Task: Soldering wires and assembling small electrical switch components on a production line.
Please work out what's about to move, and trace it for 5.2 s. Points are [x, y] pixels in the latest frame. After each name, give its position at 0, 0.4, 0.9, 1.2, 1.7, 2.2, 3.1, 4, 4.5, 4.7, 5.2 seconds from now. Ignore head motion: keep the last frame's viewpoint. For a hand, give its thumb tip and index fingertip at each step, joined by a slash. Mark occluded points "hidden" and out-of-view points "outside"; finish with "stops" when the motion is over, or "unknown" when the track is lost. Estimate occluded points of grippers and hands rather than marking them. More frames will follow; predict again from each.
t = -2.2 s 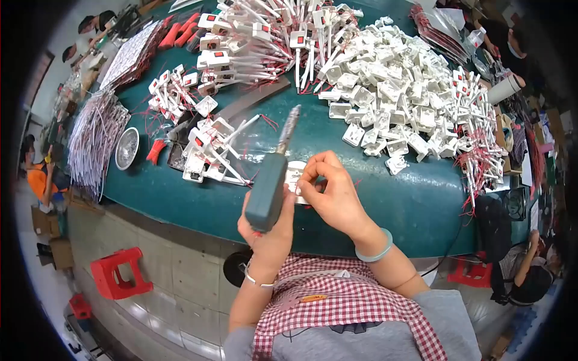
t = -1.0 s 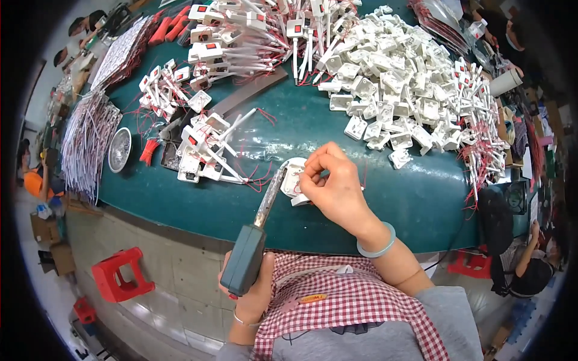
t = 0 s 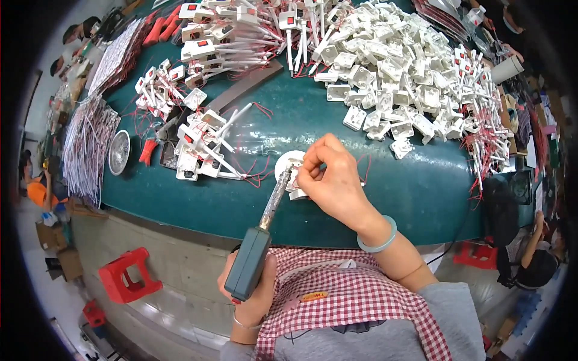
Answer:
teal soldering gun: [255, 244] [257, 239] [255, 241] [257, 237] [236, 251] [237, 247] [202, 259] [171, 286] [171, 275] [171, 275] [171, 246]
white switch handle with red wires: [309, 192] [307, 193] [308, 192] [308, 192] [307, 191] [307, 191] [314, 186] [224, 113] [241, 101] stops
white square plastic cover: [293, 174] [293, 174] [293, 174] [293, 174] [293, 174] [293, 174] [301, 167] [202, 101] hidden hidden hidden
left hand: [269, 259]/[259, 252] [270, 256]/[259, 250] [269, 257]/[258, 251] [269, 255]/[258, 250] [255, 263]/[242, 262] [259, 261]/[243, 257] [230, 261]/[211, 252] [193, 279]/[176, 277] [189, 271]/[178, 270] [195, 270]/[184, 264] [195, 244]/[190, 239]
right hand: [302, 172]/[308, 172] [302, 171]/[307, 171] [302, 171]/[308, 171] [302, 171]/[308, 171] [301, 171]/[307, 171] [301, 170]/[306, 170] [342, 192]/[341, 182] [228, 180]/[201, 125] [302, 75]/[309, 41] [329, 45]/[330, 24] [340, 61]/[344, 54]

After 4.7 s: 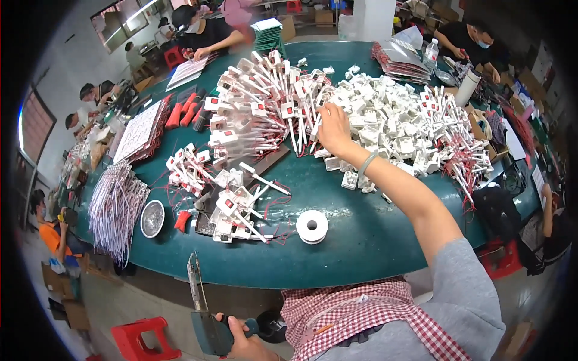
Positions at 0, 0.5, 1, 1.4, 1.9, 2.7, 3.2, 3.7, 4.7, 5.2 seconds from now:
teal soldering gun: [207, 322] [208, 297] [221, 274] [222, 285] [218, 292] [220, 288] [214, 281] [224, 266] [281, 219] [292, 221]
white square plastic cover: hidden [319, 131] [325, 177] [322, 219] [311, 225] stops
white switch handle with red wires: hidden hidden hidden hidden hidden hidden [299, 114] [309, 128] [332, 242] [336, 245]
left hand: [230, 317]/[220, 313] [231, 296]/[225, 292] [245, 275]/[230, 267] [249, 286]/[232, 278] [244, 292]/[226, 284] [245, 289]/[228, 282] [240, 284]/[222, 277] [248, 270]/[231, 263] [311, 236]/[292, 226] [318, 237]/[308, 233]
right hand: [322, 126]/[319, 108] [331, 138]/[334, 132] [334, 198]/[340, 192] [314, 240]/[326, 224] [299, 237]/[314, 222] [298, 244]/[302, 207] [293, 143]/[298, 137] [328, 150]/[327, 155] [353, 233]/[347, 225] [333, 224]/[328, 226]

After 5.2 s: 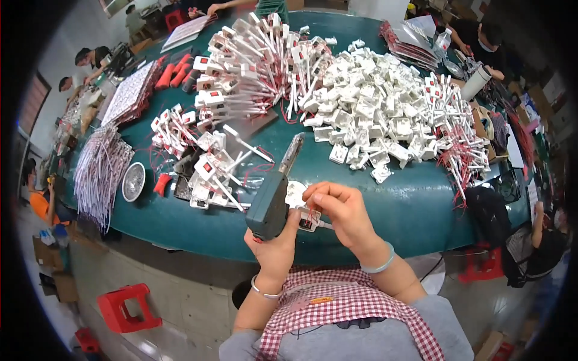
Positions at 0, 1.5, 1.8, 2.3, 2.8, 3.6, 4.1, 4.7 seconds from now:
teal soldering gun: [271, 191] [266, 194] [268, 199] [281, 205] [262, 201] [258, 257] [262, 257] [269, 255]
white switch handle with red wires: [316, 222] [312, 223] [313, 224] [328, 222] [332, 211] [334, 201] [333, 195] [333, 191]
left hand: [297, 212]/[287, 206] [295, 214]/[281, 205] [295, 216]/[279, 205] [308, 219]/[292, 209] [286, 216]/[270, 205] [272, 268]/[260, 263] [277, 269]/[266, 263] [280, 271]/[272, 265]
right hand: [315, 199]/[309, 201] [307, 210]/[300, 198] [309, 213]/[303, 208] [314, 214]/[316, 208] [311, 200]/[314, 198] [306, 199]/[310, 198] [308, 195]/[312, 194] [308, 194]/[313, 193]

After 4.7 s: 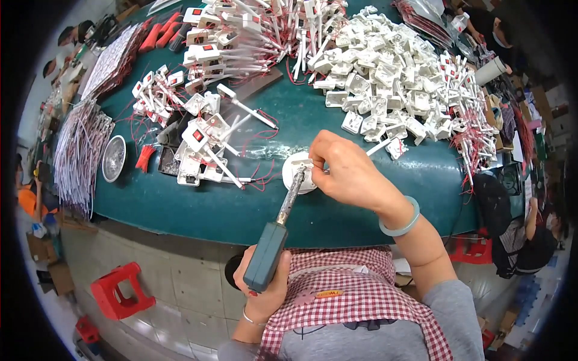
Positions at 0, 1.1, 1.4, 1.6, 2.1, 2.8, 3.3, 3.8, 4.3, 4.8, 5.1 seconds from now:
teal soldering gun: [272, 238] [272, 239] [272, 240] [273, 239] [253, 244] [272, 164] [292, 141] [284, 142] [275, 142] [260, 147] [249, 200]
white square plastic cover: [303, 173] [303, 173] [303, 173] [303, 173] [303, 173] [302, 172] [310, 164] [308, 169] [306, 174] [299, 174] [299, 174]
white switch handle with red wires: [348, 164] [348, 164] [348, 164] [349, 164] [347, 163] [346, 166] [346, 166] [341, 176] [334, 183] [344, 173] [343, 172]
left hand: [285, 256]/[276, 249] [284, 257]/[276, 251] [285, 256]/[276, 250] [285, 257]/[276, 251] [272, 258]/[257, 243] [300, 188]/[285, 181] [312, 164]/[300, 151] [308, 164]/[296, 154] [301, 167]/[286, 151] [294, 167]/[276, 152] [275, 216]/[254, 201]

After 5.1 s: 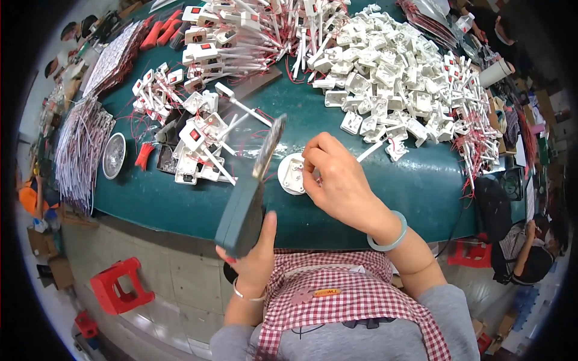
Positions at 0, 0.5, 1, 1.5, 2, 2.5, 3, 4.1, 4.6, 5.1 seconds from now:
teal soldering gun: [245, 200] [254, 241] [257, 239] [261, 237] [261, 238] [255, 240] [257, 239] [182, 242] [175, 238] [173, 231]
white switch handle with red wires: [340, 173] [337, 172] [336, 172] [337, 172] [331, 182] [328, 184] [328, 186] [328, 183] [331, 186] [324, 184]
left hand: [270, 216]/[250, 201] [270, 257]/[257, 250] unknown

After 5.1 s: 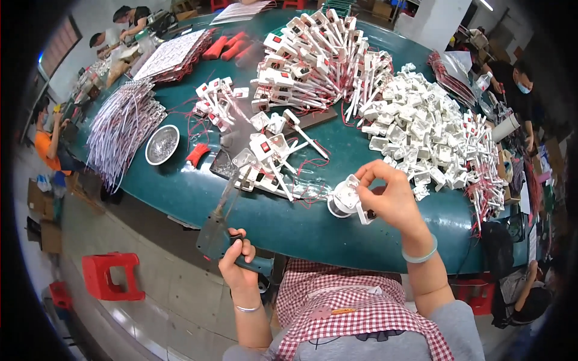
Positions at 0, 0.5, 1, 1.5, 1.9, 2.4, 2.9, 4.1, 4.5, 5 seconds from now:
teal soldering gun: [214, 230] [200, 218] [200, 207] [199, 207] [197, 206] [196, 206] [198, 206] hidden hidden hidden
white square plastic cover: [346, 194] [277, 125] hidden hidden hidden hidden hidden hidden hidden hidden
white switch handle with red wires: [368, 208] [295, 126] [292, 130] [293, 138] [288, 138] [290, 142] hidden hidden hidden hidden
bunch of white wired switch assemblies: [270, 156] [270, 156] [270, 156] [266, 158] [263, 157] [267, 159] [317, 120] [505, 307] [422, 360] [400, 339]
left hand: [237, 242]/[232, 231] [218, 230]/[216, 220] [219, 222]/[216, 209] unknown
right hand: [359, 186]/[362, 186] [294, 132]/[298, 127] [288, 202]/[297, 142] [288, 190]/[287, 141] [293, 186]/[286, 151] [294, 185]/[286, 154] [350, 146]/[344, 127] [491, 322]/[491, 319] [419, 354]/[419, 355] [437, 339]/[436, 337]

